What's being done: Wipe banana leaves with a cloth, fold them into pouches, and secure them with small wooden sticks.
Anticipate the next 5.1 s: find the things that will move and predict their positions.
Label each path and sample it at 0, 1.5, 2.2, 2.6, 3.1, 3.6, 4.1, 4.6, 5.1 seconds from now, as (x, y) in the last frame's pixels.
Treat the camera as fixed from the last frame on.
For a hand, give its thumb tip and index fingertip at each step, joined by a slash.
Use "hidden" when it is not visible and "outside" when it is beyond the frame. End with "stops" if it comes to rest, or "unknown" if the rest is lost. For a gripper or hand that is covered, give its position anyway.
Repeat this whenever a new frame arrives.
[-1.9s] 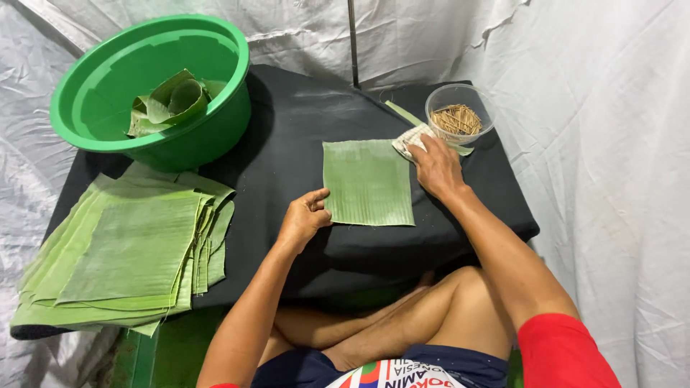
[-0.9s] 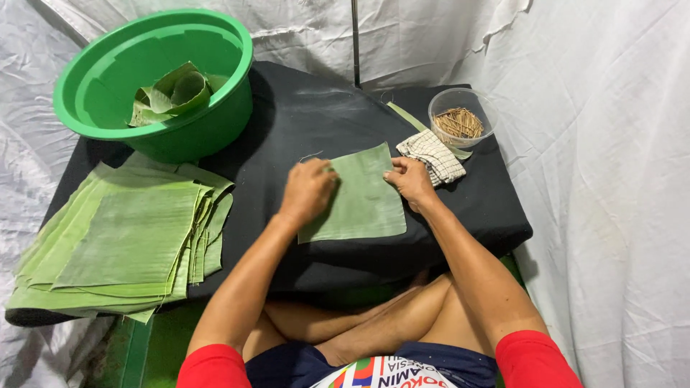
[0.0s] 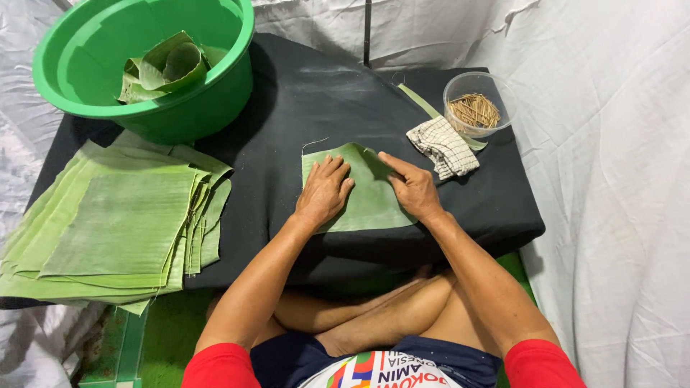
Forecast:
square banana leaf piece: (364, 192) (360, 196) (353, 199) (349, 203) (357, 209) (352, 210) (358, 207) (354, 211) (367, 201)
left hand: (352, 180)/(349, 164) (349, 172)/(355, 162) (349, 164)/(350, 160) (340, 174)/(343, 166) (330, 205)/(341, 195) (340, 198)/(346, 188) (345, 198)/(347, 186) (344, 201)/(349, 188) (333, 191)/(342, 167)
right hand: (391, 178)/(381, 155) (415, 180)/(420, 158) (377, 186)/(380, 184) (375, 187)/(377, 181) (394, 197)/(387, 207) (388, 208)/(382, 208) (380, 199)/(379, 191) (379, 203)/(374, 194) (393, 194)/(390, 185)

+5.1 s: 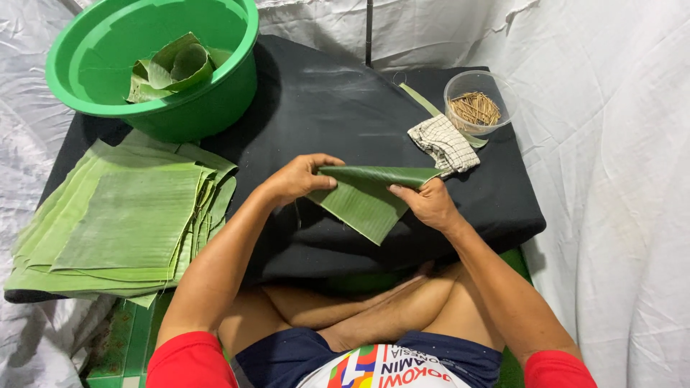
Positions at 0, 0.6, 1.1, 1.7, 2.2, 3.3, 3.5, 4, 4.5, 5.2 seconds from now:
square banana leaf piece: (369, 196) (374, 192) (382, 197) (381, 202) (377, 194) (372, 218) (372, 233) (378, 224) (378, 229) (319, 160)
left hand: (336, 187)/(344, 164) (361, 246)/(377, 219) (367, 200)/(354, 195) (368, 205)/(357, 200) (340, 216)/(334, 218) (360, 239)/(377, 210) (355, 249)/(373, 256) (373, 261)/(382, 237) (369, 252)/(385, 251) (345, 167)/(343, 156)
right hand: (394, 190)/(392, 181) (389, 181)/(386, 183) (392, 211)/(385, 201) (395, 203)/(388, 199) (407, 189)/(402, 187) (390, 218)/(381, 216) (398, 228)/(399, 239) (405, 215)/(399, 225) (407, 225)/(396, 221) (355, 218)/(365, 184)

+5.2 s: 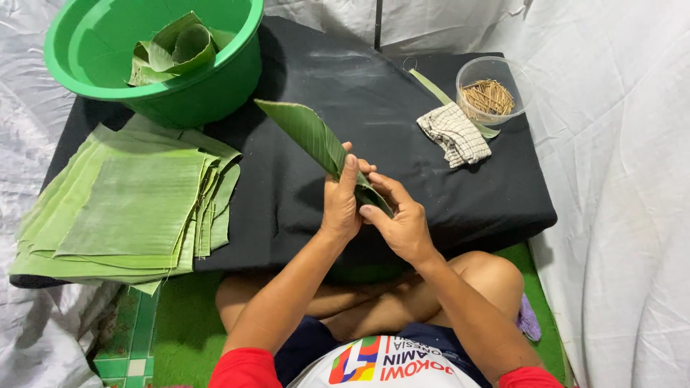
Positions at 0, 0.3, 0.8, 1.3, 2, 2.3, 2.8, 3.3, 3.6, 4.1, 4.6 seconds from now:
square banana leaf piece: (323, 149) (321, 153) (327, 159) (330, 164) (324, 166) (338, 167) (342, 180) (349, 181) (353, 193) (354, 193) (345, 172)
left hand: (350, 156)/(349, 145) (339, 149)/(350, 151) (340, 153)/(359, 162) (360, 171)/(352, 165) (328, 167)/(351, 171) (317, 162)/(365, 168) (307, 150)/(319, 134) (316, 150)/(278, 120) (338, 183)/(341, 132) (337, 173)/(355, 144) (355, 189)/(341, 165)
right hand: (360, 208)/(370, 174) (366, 209)/(366, 186) (359, 202)/(368, 176) (375, 183)/(362, 168) (361, 195)/(364, 170) (371, 199)/(368, 175) (361, 227)/(370, 176) (368, 224)/(371, 180) (372, 232)/(367, 188) (366, 233)/(365, 189) (372, 214)/(361, 197)

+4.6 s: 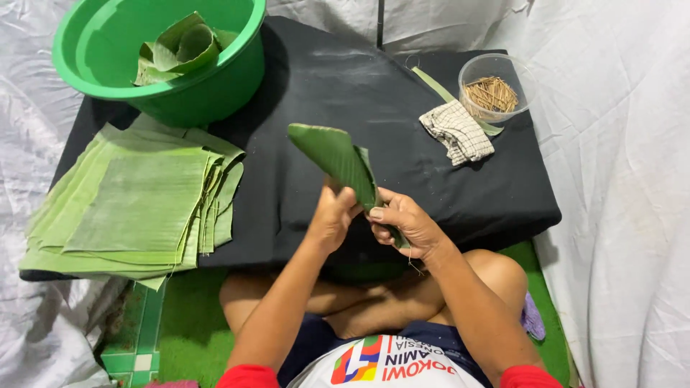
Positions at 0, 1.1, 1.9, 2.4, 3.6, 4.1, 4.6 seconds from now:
square banana leaf piece: (347, 170) (348, 168) (349, 172) (340, 171) (331, 164) (350, 174) (349, 175)
left hand: (356, 187)/(343, 163) (375, 173)/(352, 165) (383, 175)/(360, 172) (362, 163)/(345, 166) (341, 152)/(349, 155) (345, 156)/(331, 134) (319, 158)/(327, 128)
right hand: (374, 212)/(363, 195) (380, 190)/(383, 179) (385, 183)/(375, 178) (379, 192)/(375, 181) (379, 202)/(378, 178) (368, 227)/(366, 205) (373, 226)/(369, 214)

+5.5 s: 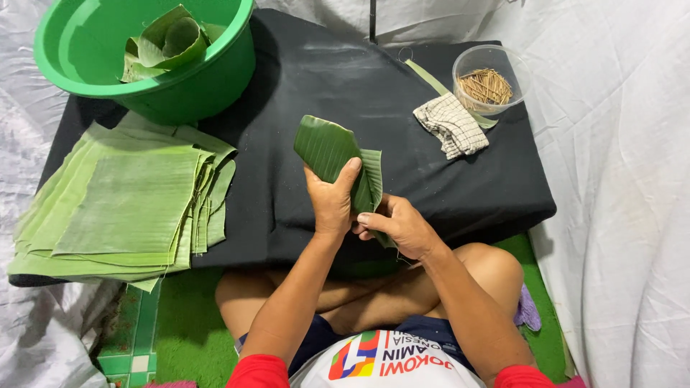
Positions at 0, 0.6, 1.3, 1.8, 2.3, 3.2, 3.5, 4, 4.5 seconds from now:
square banana leaf piece: (343, 167) (352, 169) (336, 167) (333, 166) (333, 170) (324, 167) (333, 166) (342, 171) (352, 184)
left hand: (362, 164)/(327, 149) (380, 181)/(357, 165) (362, 165)/(338, 163) (359, 168)/(335, 164) (353, 163)/(328, 164) (342, 161)/(332, 158) (350, 157)/(354, 159) (359, 166)/(359, 162) (342, 170)/(318, 120)
right hand: (359, 219)/(360, 210) (367, 215)/(364, 206) (379, 187)/(378, 183) (375, 187)/(376, 183) (370, 190)/(377, 180) (359, 207)/(344, 185) (372, 204)/(365, 178) (361, 227)/(362, 210) (368, 233)/(369, 221)

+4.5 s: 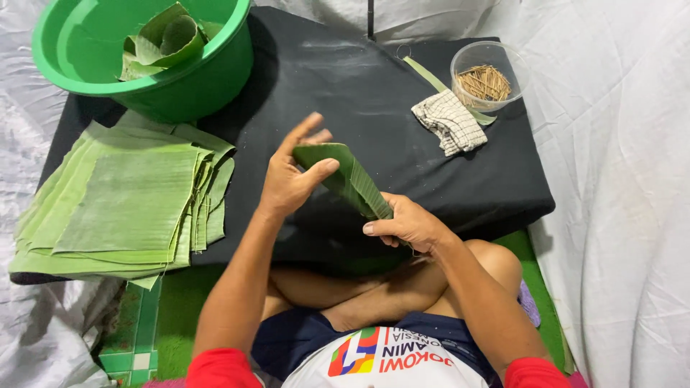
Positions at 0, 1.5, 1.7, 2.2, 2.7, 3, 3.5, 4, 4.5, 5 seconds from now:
square banana leaf piece: (349, 181) (356, 182) (356, 182) (356, 181) (354, 183) (355, 189) (355, 193) (353, 195) (352, 188) (352, 187)
left hand: (338, 167)/(314, 116) (357, 177)/(340, 141) (348, 172)/(336, 139) (351, 176)/(340, 138) (353, 177)/(341, 138) (359, 183)/(342, 134) (347, 166)/(340, 128) (354, 186)/(350, 140) (352, 182)/(341, 128) (355, 182)/(341, 131)
right hand: (366, 230)/(367, 218) (390, 209)/(380, 182) (392, 205)/(380, 181) (387, 211)/(376, 177) (381, 214)/(370, 173) (361, 221)/(365, 173) (368, 214)/(361, 176) (366, 221)/(363, 181) stops

